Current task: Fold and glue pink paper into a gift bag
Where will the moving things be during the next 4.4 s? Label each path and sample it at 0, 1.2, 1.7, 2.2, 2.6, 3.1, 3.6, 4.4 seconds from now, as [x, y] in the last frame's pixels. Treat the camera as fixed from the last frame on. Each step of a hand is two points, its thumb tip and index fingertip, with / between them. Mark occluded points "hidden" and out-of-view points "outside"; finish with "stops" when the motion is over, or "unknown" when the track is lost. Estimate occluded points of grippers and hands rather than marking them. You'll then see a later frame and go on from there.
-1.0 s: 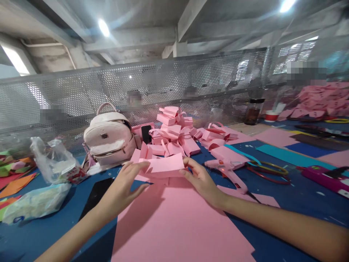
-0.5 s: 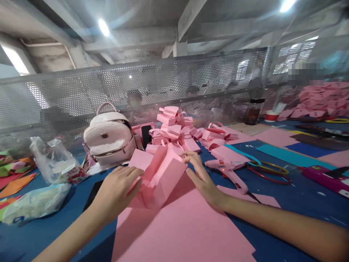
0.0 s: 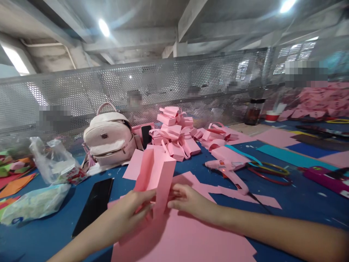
folded pink paper bag: [155, 186] [155, 200] [163, 202] [165, 203] [165, 205] [170, 211] [173, 218] [174, 213]
left hand: [154, 206]/[161, 210] [140, 182]/[147, 174] [156, 196]/[155, 200] [160, 193]/[153, 207] [161, 195]/[153, 207] [161, 204]/[156, 206] [159, 211]/[158, 214] [160, 214]/[148, 216]
right hand: [166, 206]/[158, 192] [166, 198]/[164, 199] [168, 190]/[171, 194] [167, 194]/[166, 191] [168, 195]/[163, 183] [157, 196]/[160, 198] [170, 203]/[176, 210] [166, 202]/[170, 202]

